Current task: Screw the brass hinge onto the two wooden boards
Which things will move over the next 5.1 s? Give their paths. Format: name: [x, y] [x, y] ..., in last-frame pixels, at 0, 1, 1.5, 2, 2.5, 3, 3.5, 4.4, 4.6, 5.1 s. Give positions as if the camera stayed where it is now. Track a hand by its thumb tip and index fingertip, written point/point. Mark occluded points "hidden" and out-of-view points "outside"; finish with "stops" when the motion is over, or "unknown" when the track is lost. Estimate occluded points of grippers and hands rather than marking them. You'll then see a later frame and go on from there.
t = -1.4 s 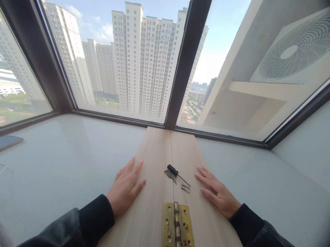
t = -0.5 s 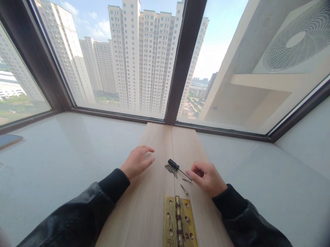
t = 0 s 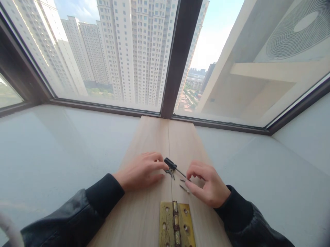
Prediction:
small metal screw: [183, 181] hidden hidden [193, 184] [181, 179] [167, 174] [161, 186] [168, 204] stops
small metal screw: [184, 189] [187, 190] [190, 195] [194, 202] [192, 197] [176, 197] [155, 198] hidden hidden hidden
left hand: [163, 176]/[169, 172] [163, 176]/[167, 170] [162, 178]/[163, 164] [157, 159]/[157, 160] [154, 157]/[156, 158] [169, 212]/[164, 181] [146, 195]/[154, 196] [136, 225]/[134, 225] [134, 225]/[136, 224] [136, 220]/[139, 221]
right hand: [182, 179]/[183, 175] [184, 188]/[190, 187] [188, 193]/[196, 195] [194, 186]/[193, 187] [199, 200]/[197, 201] [164, 173]/[168, 178] [156, 192]/[161, 194] [164, 205]/[169, 205] [163, 205]/[167, 205] [166, 203]/[166, 205]

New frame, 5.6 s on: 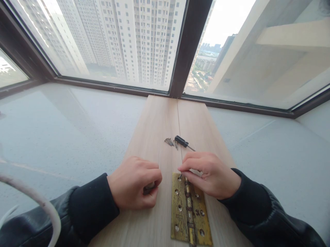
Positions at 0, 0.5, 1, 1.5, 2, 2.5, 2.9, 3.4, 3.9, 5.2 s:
left hand: [150, 188]/[153, 188] [151, 187]/[153, 188] [152, 186]/[154, 187] [152, 187]/[153, 188] [151, 186]/[153, 188] [151, 186]/[153, 188] [152, 187]/[153, 189] [152, 187]/[153, 189] [151, 187]/[152, 189] [155, 181]/[157, 185]
right hand: [179, 173]/[181, 174] [186, 174]/[176, 176] [189, 177]/[178, 183] [188, 176]/[184, 185] [182, 172]/[175, 177] [183, 175]/[176, 180] [179, 182]/[178, 174] [183, 177]/[175, 176] stops

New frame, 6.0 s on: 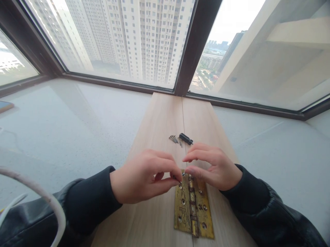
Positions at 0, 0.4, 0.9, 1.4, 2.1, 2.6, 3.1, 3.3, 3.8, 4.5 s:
left hand: [176, 179]/[179, 183] [178, 180]/[180, 184] [184, 187]/[183, 190] [189, 189]/[177, 186] [184, 184]/[176, 189] [186, 186]/[177, 187] [188, 215]/[167, 186] [186, 213]/[166, 186] [184, 212]/[166, 188] [182, 213]/[172, 189]

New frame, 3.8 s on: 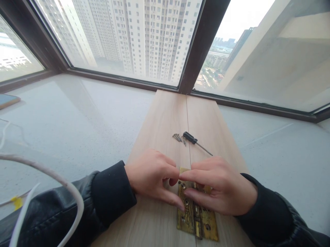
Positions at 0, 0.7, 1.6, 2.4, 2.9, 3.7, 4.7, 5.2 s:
right hand: [185, 188]/[179, 183] [191, 186]/[192, 190] [184, 191]/[187, 185] [185, 196]/[183, 188] [187, 189]/[182, 186] [186, 185]/[183, 188] [187, 186]/[183, 188] [194, 172]/[187, 171]

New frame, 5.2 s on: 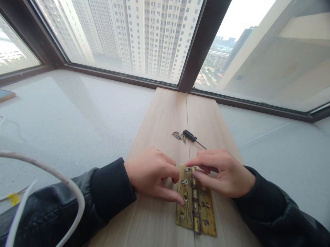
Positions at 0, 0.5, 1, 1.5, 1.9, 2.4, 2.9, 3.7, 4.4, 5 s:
small metal screw: hidden hidden hidden hidden [185, 140] [183, 138] [186, 144] [199, 183] [186, 197] [184, 197]
small metal screw: hidden hidden hidden hidden hidden hidden hidden [197, 158] [205, 164] [205, 164]
left hand: [187, 208]/[173, 186] [187, 209]/[173, 186] [187, 208]/[173, 186] [186, 207]/[172, 185] [187, 208]/[172, 186] [185, 203]/[172, 184] [184, 202]/[171, 185] [184, 179]/[172, 175] [183, 176]/[171, 177] [175, 162]/[174, 161]
right hand: [194, 169]/[187, 168] [192, 171]/[190, 172] [190, 171]/[190, 173] [191, 170]/[187, 173] [191, 149]/[189, 143] [187, 147]/[187, 140] [184, 147]/[187, 143] [199, 175]/[202, 176] [197, 194]/[195, 208] [197, 194]/[190, 206]

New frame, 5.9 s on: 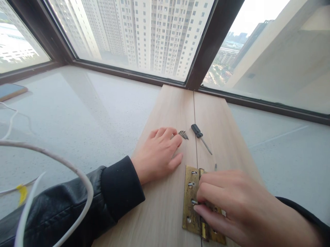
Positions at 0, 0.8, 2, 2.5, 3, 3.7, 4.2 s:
right hand: [197, 201]/[207, 212] [197, 206]/[194, 204] [198, 206]/[204, 212] [202, 201]/[202, 215] [202, 203]/[194, 206] [202, 201]/[192, 207] [201, 201]/[193, 209]

